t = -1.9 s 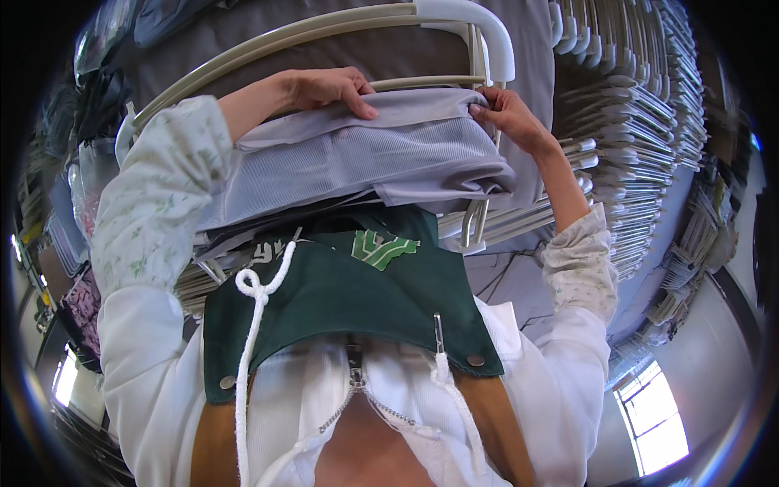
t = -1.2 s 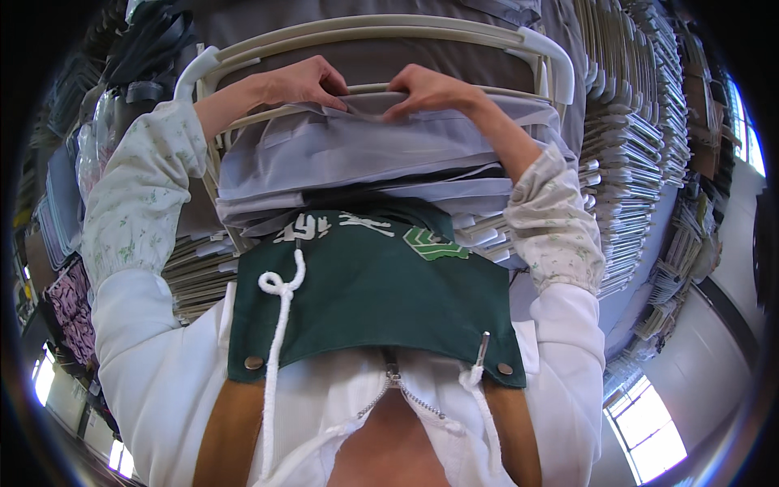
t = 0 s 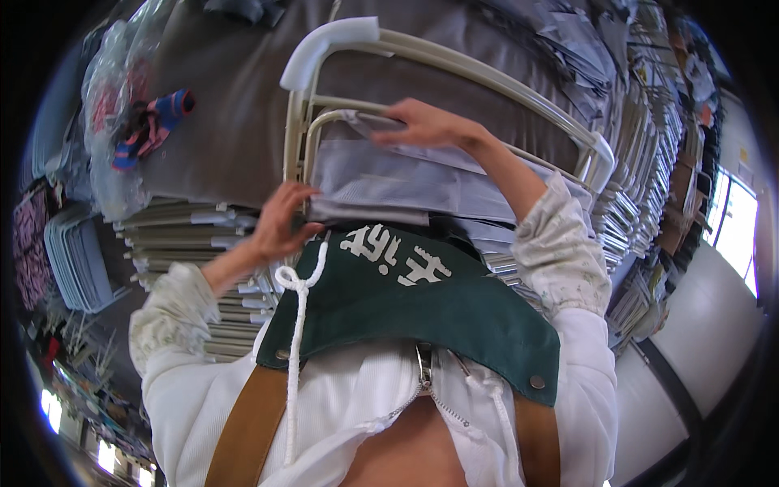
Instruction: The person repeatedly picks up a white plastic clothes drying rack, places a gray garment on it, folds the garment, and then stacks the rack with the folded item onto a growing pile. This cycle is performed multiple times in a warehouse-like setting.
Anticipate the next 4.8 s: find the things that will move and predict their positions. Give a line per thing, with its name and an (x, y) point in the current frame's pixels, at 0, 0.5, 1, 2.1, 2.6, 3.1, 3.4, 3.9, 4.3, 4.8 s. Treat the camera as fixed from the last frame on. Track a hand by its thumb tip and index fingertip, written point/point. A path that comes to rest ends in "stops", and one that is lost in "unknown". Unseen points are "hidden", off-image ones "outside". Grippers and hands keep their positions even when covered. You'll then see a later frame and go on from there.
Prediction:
cream folding rack with white corners: (444, 131) (444, 131) (444, 131) (470, 141) (442, 123) (447, 122) (403, 247) (380, 359) (405, 344) (361, 334)
gray fabric cover with mesh: (426, 183) (438, 180) (433, 177) (433, 190) (444, 179) (440, 177) (429, 279) (380, 347) (397, 320) (377, 322)
left hand: (322, 218)/(321, 181) (313, 135)/(318, 115) (312, 135)/(311, 131) (340, 156)/(338, 124) (450, 182)/(458, 122) (454, 173)/(455, 171) (397, 330)/(389, 326) (379, 437)/(373, 424) (402, 449)/(383, 435) (358, 368)/(358, 354)
right hand: (369, 139)/(378, 133) (380, 171)/(353, 166) (435, 184)/(422, 174) (426, 155)/(429, 146) (572, 183)/(589, 166) (581, 140)/(564, 124) (551, 265)/(527, 234) (388, 398)/(369, 403) (393, 418)/(375, 408) (362, 308)/(340, 316)

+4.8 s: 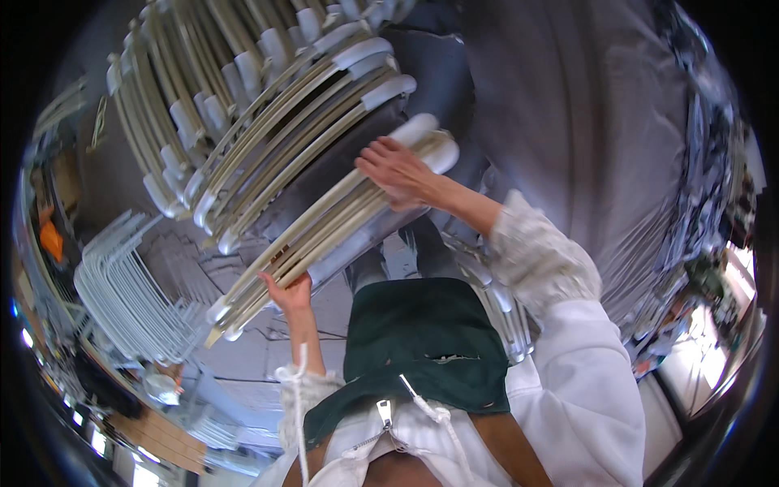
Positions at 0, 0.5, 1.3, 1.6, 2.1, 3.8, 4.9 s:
cream folding rack with white corners: (335, 225) (430, 203) (440, 205) (454, 224) (454, 224) hidden hidden
gray fabric cover with mesh: (365, 234) (410, 213) (409, 199) (422, 206) (422, 206) hidden hidden
cream folding rack with white corners: hidden (470, 331) (470, 331) (457, 333) (450, 394) (639, 181) (639, 181)
gray fabric cover with mesh: hidden hidden hidden hidden hidden (686, 156) (715, 192)
left hand: (255, 276)/(269, 258) (277, 268)/(269, 255) (266, 210)/(263, 213) (263, 168)/(265, 185) (460, 290)/(458, 285) (701, 146)/(700, 145) (744, 155)/(743, 153)
right hand: (389, 192)/(360, 167) (314, 184)/(316, 169) (430, 275)/(441, 271) (468, 336)/(457, 329) (450, 411)/(441, 406) (680, 186)/(683, 177) (695, 256)/(702, 249)

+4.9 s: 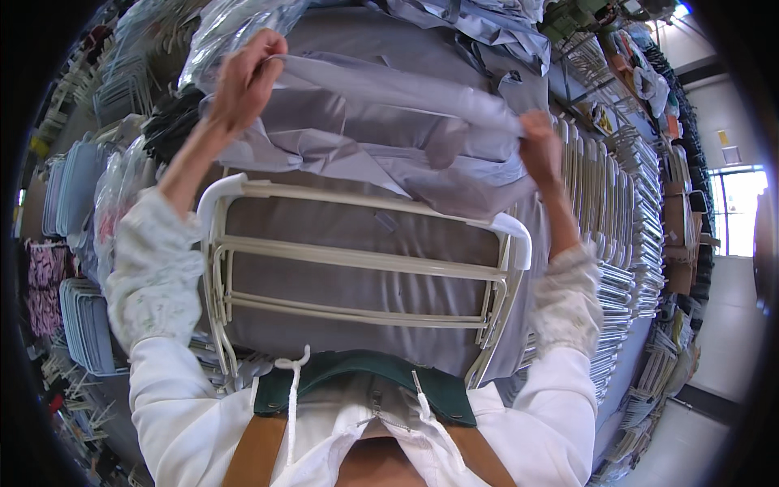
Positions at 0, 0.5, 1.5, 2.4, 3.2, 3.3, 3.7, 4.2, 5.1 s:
cream folding rack with white corners: (363, 265) (363, 265) (363, 265) (351, 297) (354, 254) stops
gray fabric cover with mesh: (383, 128) (363, 407) (357, 344) (355, 349) (353, 343) (353, 341) (321, 345) (305, 346) (305, 342)
left hand: (277, 65)/(281, 59) (212, 371)/(215, 354) (287, 292)/(284, 280) (331, 338)/(345, 339) (358, 328)/(353, 317) (356, 321)/(351, 314) (334, 334)/(333, 324) (237, 326)/(237, 327) (242, 314)/(242, 309)
right hand: (524, 143)/(517, 124) (511, 395)/(507, 376) (357, 304)/(371, 302) (373, 358)/(371, 334) (377, 318)/(376, 312) (376, 312)/(379, 305) (241, 309)/(248, 298) (243, 296)/(249, 299) (254, 306)/(262, 304)

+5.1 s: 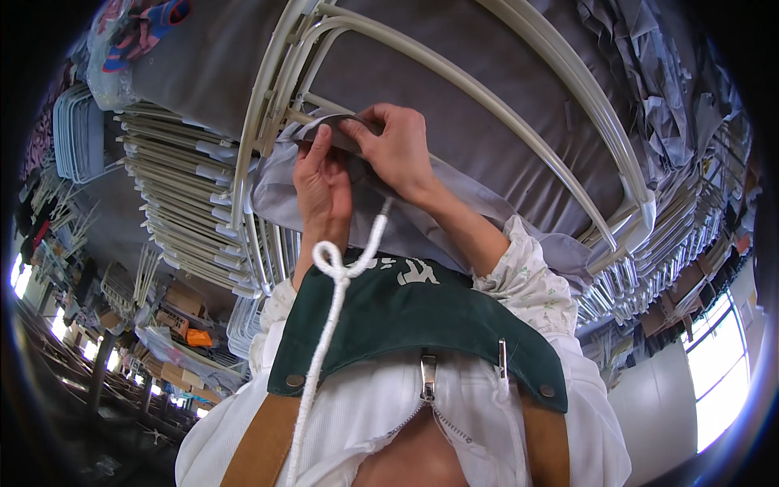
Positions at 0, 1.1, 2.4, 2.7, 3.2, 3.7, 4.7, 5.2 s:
gray fabric cover with mesh: (408, 207) (469, 246) (503, 254) (461, 226) (445, 198) (443, 219) (441, 225) (451, 221)
left hand: (320, 132)/(319, 120) (531, 259)/(545, 252) (564, 274)/(560, 268) (372, 152)/(394, 129) (376, 164)/(400, 150) (347, 197)/(330, 181) (389, 188)/(390, 164) (424, 239)/(420, 226)
right hand: (348, 126)/(358, 125) (556, 261)/(562, 260) (567, 288)/(575, 274) (563, 275)/(569, 264) (564, 251)/(563, 241) (563, 245)/(562, 233) (458, 283)/(459, 271) (461, 244)/(466, 231)

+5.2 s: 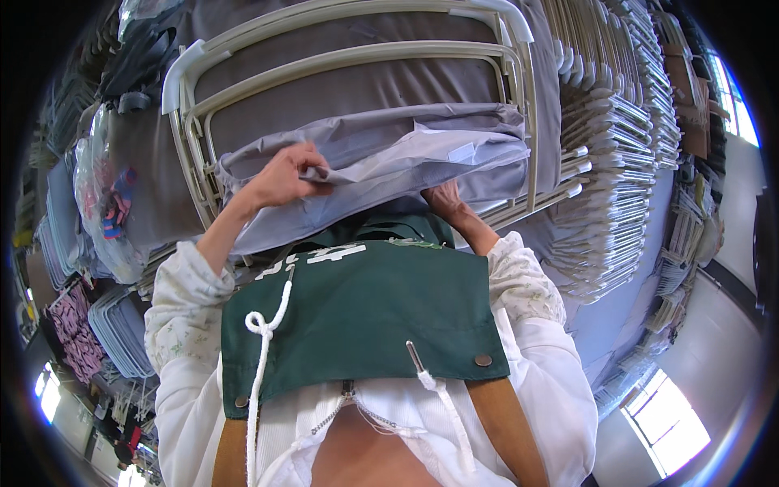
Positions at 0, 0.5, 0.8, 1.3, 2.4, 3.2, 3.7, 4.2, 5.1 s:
gray fabric cover with mesh: (371, 168) (369, 132) (362, 132) (350, 119) (331, 122) (371, 121) (381, 121) (383, 125) (366, 127)
left hand: (330, 181)/(326, 179) (267, 72)/(264, 68) (280, 90)/(275, 84) (271, 97)/(267, 91) (274, 58)/(282, 68) (296, 94)/(294, 89) (291, 102)/(294, 97) (290, 102)/(290, 93) (420, 109)/(425, 78)
right hand: (422, 189)/(415, 176) (437, 104)/(422, 95) (403, 80)/(406, 73) (321, 63)/(315, 68) (342, 80)/(326, 77) (383, 48)/(350, 64) (455, 39)/(437, 51) (438, 53)/(420, 63) (490, 52)/(486, 53)

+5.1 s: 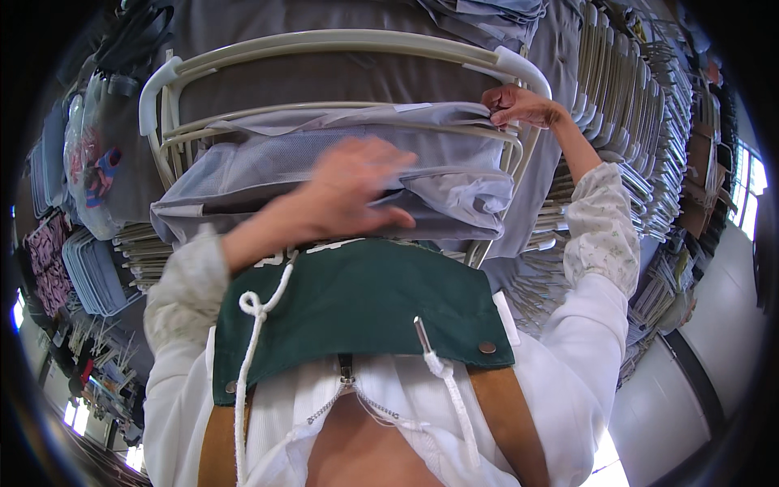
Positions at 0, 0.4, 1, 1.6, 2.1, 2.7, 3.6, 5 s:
gray fabric cover with mesh: (335, 173) (345, 179) (372, 187) (412, 184) (409, 192) (441, 189) (357, 189) (261, 182)
left hand: (382, 191)/(396, 159) (391, 219)/(412, 206) (412, 131)/(410, 120) (399, 145)/(395, 137) (476, 178)/(493, 140) (485, 207)/(508, 207) (342, 149)/(340, 136) (217, 124)/(224, 121)
right hand: (491, 124)/(489, 120) (507, 128)/(506, 120) (489, 150)/(476, 139) (501, 151)/(485, 148) (503, 142)/(500, 136) (527, 171)/(528, 164) (497, 159)/(492, 154) (234, 111)/(240, 109)

